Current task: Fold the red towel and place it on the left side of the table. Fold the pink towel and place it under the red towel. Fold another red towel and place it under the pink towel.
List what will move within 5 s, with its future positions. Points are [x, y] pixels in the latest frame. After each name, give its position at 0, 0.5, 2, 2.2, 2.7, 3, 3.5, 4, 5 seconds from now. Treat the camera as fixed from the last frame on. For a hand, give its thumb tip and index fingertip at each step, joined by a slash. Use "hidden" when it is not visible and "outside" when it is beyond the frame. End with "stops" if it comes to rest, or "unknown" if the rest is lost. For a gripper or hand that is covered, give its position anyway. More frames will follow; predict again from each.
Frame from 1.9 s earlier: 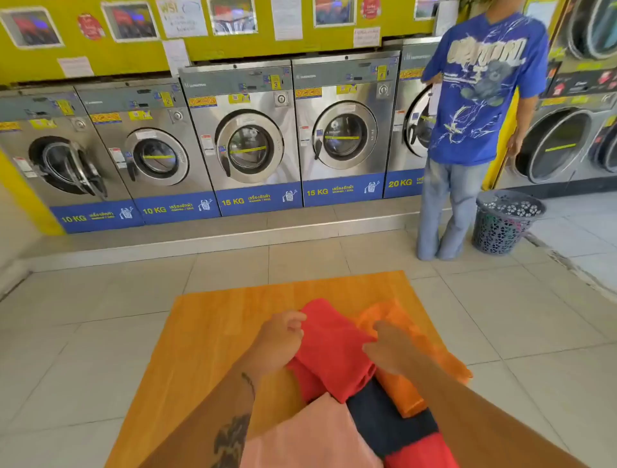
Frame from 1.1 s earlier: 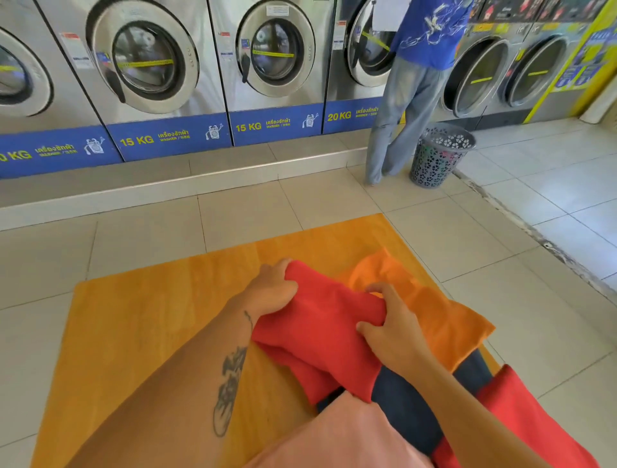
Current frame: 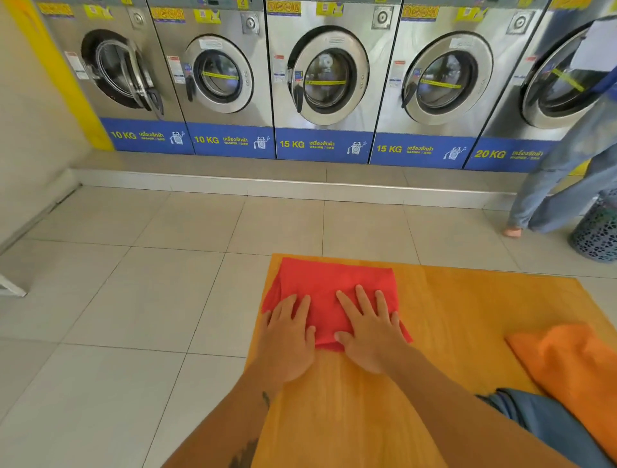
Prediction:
folded pink towel: outside outside [329, 458] [328, 434] [332, 417] [320, 415] stops
left hand: [314, 322]/[306, 291] [305, 337]/[312, 309] [273, 375]/[300, 357] [279, 380]/[298, 353] [310, 406]/[309, 366] outside/[503, 432] outside outside outside
right hand: [333, 327]/[341, 287] [379, 356]/[376, 315] [396, 417]/[391, 377] [375, 414]/[389, 364] [420, 459]/[418, 395] outside outside outside outside

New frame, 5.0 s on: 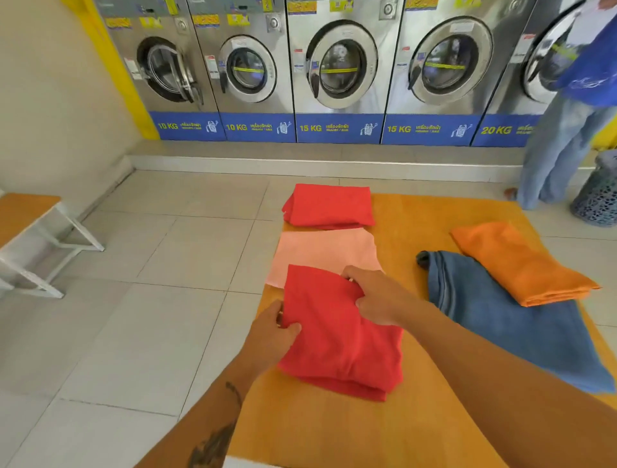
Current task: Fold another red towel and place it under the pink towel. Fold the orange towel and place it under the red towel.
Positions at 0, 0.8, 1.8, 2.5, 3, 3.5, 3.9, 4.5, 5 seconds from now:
folded red towel: [339, 331] [316, 344] [323, 303] stops
folded orange towel: [519, 262] [519, 262] [518, 260] [509, 253] [514, 256] [498, 248] [396, 311] [314, 371] [313, 374]
left hand: [300, 322]/[296, 306] [280, 339]/[275, 306] [468, 281]/[475, 262] [524, 270]/[525, 273] [508, 277]/[527, 262] [411, 245]/[432, 217] [323, 319]/[350, 295] [259, 347]/[272, 316] [299, 378]/[297, 332]
right hand: [367, 302]/[342, 289] [319, 354]/[329, 315] [542, 297]/[559, 283] [575, 270]/[587, 264] [574, 256]/[567, 226] [530, 218]/[490, 197] [425, 271]/[384, 265] [372, 363]/[360, 334] [366, 376]/[361, 340]

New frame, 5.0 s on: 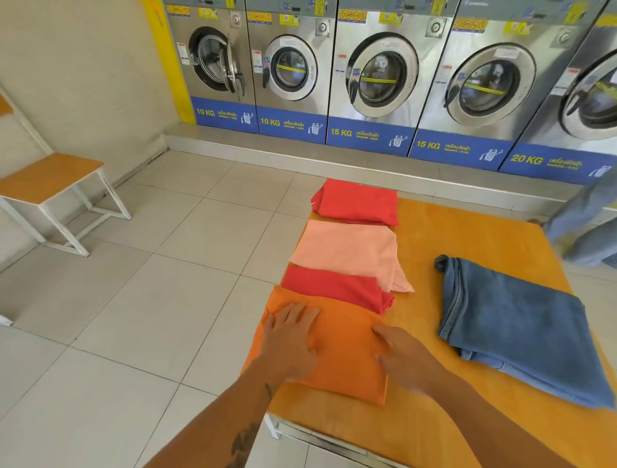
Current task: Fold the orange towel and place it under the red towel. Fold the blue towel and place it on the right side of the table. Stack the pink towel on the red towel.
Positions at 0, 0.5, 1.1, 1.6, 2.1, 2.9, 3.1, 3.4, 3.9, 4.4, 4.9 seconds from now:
folded pink towel: [350, 251] [350, 251] [350, 251] [350, 251] [350, 251] [350, 251] [350, 251] [352, 250] [345, 247] [358, 201] [359, 200]
folded orange towel: [328, 345] [328, 329] stops
folded blue denim cloth: [519, 328] [519, 328] [518, 325] [509, 317] [488, 247] [495, 245] stops
left hand: [315, 346]/[317, 306] [365, 298]/[367, 280] [474, 292]/[468, 269] [483, 291]/[481, 263] [456, 232]/[456, 215] [408, 225]/[413, 210] [355, 223]/[358, 207] [321, 241]/[315, 225] [322, 239]/[321, 221] [329, 185]/[335, 166] [331, 194]/[331, 186]
right hand: [377, 354]/[375, 323] [420, 309]/[412, 286] [556, 310]/[561, 292] [546, 317]/[555, 287] [522, 246]/[529, 228] [479, 237]/[481, 215] [433, 236]/[431, 218] [381, 238]/[391, 224] [371, 249]/[372, 220] [386, 205]/[388, 180] [383, 199]/[392, 189]

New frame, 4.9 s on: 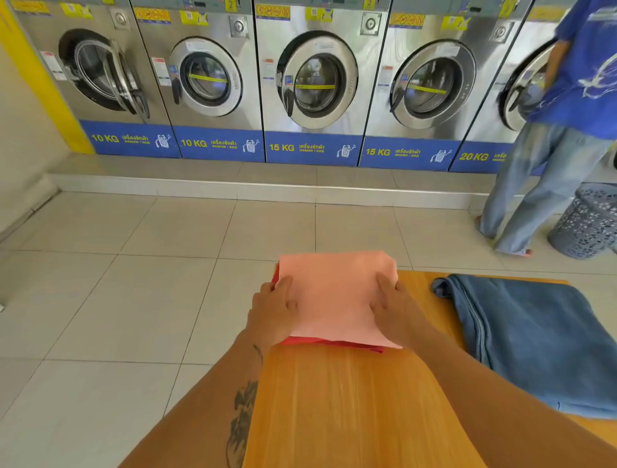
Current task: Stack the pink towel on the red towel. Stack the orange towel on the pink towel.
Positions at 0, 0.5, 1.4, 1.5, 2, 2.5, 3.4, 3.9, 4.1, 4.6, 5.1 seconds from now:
folded pink towel: [335, 297] [360, 332] stops
folded orange towel: outside outside outside outside outside outside outside outside outside outside [346, 287]
left hand: [291, 299]/[288, 277] [260, 370]/[268, 341] outside outside outside outside outside outside outside [322, 445]/[350, 390] [290, 263]/[297, 240]
right hand: [375, 297]/[382, 271] [396, 356]/[395, 318] outside outside outside outside outside outside outside [490, 430]/[476, 397] [384, 268]/[378, 246]

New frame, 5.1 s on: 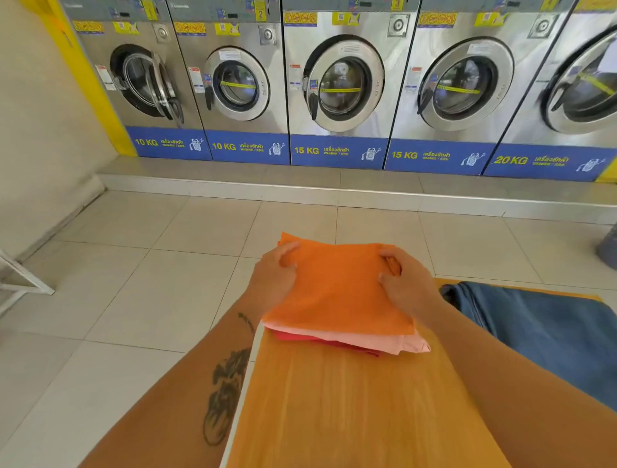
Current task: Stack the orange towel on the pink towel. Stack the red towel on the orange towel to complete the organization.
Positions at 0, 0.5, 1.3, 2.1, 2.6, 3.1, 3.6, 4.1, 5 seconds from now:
folded red towel: outside outside outside outside [365, 431] [348, 272] [348, 281] [349, 291] [349, 291]
folded orange towel: [337, 287] [345, 311] stops
left hand: [290, 262]/[298, 239] [264, 318]/[267, 295] outside outside [314, 406]/[305, 339] [309, 259]/[300, 231] [309, 253]/[312, 240] [335, 253]/[332, 245] [304, 280]/[304, 262]
right hand: [384, 271]/[380, 249] [397, 313]/[398, 284] outside outside [419, 403]/[440, 340] [382, 261]/[392, 229] [382, 270]/[391, 239] [365, 253]/[365, 256] [390, 300]/[405, 278]

